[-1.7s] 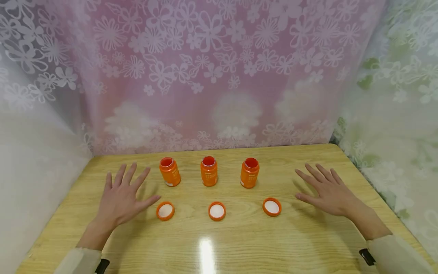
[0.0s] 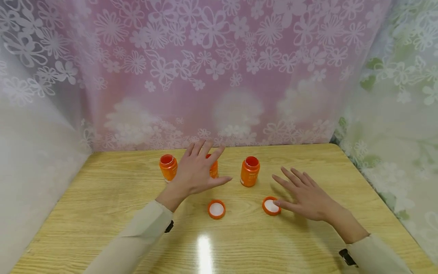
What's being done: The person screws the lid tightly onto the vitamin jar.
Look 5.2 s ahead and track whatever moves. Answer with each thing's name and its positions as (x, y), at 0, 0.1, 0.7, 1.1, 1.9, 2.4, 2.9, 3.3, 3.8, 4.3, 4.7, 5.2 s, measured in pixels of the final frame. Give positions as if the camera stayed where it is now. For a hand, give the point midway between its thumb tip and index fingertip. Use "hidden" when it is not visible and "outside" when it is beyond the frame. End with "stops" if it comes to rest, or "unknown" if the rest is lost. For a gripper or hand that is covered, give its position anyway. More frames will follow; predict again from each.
orange jar lid with white liner: (272, 205) (272, 205) (272, 205) (272, 205) (272, 205) (272, 205) (272, 205) (272, 205) (271, 205) (273, 203) (272, 185) (259, 157)
left hand: (232, 162) (235, 160) (253, 162) (254, 164) (259, 164) (258, 169) stops

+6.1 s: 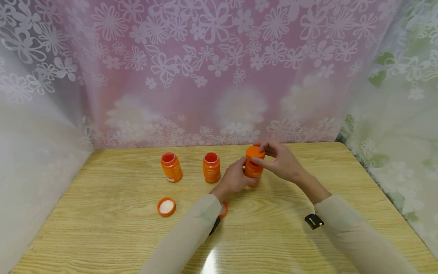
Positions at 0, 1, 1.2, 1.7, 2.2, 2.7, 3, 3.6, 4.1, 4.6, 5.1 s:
right hand: (260, 157) (262, 165) (262, 165) (263, 166) (257, 159) (256, 164) (255, 164) (254, 162) (256, 159) (250, 161) (256, 166)

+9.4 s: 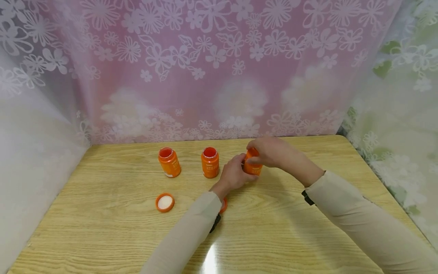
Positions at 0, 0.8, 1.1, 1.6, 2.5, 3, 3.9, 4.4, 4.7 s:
left hand: (259, 168) (259, 166) (259, 166) (259, 167) (259, 168) (259, 168) (260, 168) (252, 164) (240, 154)
right hand: (253, 159) (255, 163) (254, 162) (253, 159) (251, 157) (251, 156) (251, 156) (255, 145) (254, 147)

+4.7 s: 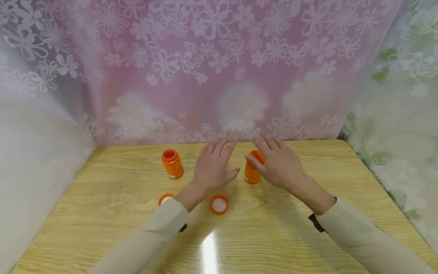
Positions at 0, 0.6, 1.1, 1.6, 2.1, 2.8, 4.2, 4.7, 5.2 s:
orange jar lid with white liner: (219, 205) (219, 205) (219, 205) (219, 205) (219, 205) (214, 203) (214, 185) (208, 164) (204, 149)
left hand: (241, 156) (216, 157) (217, 157) (217, 161) (219, 162) stops
right hand: (255, 149) (234, 174) (224, 193) (220, 199) (216, 202) (217, 207) (215, 189) (210, 170) (205, 152)

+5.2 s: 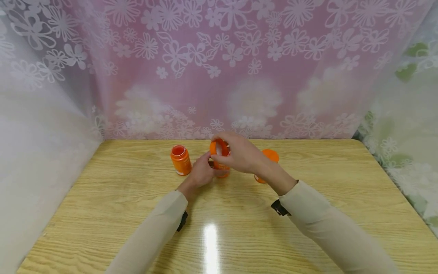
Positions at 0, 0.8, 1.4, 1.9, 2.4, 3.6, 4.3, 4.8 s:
orange jar lid with white liner: (219, 149) (218, 139) (223, 145) (222, 148) stops
right hand: (216, 150) (217, 138) (227, 150) (226, 153) (226, 155) (222, 154) (217, 149) (222, 156)

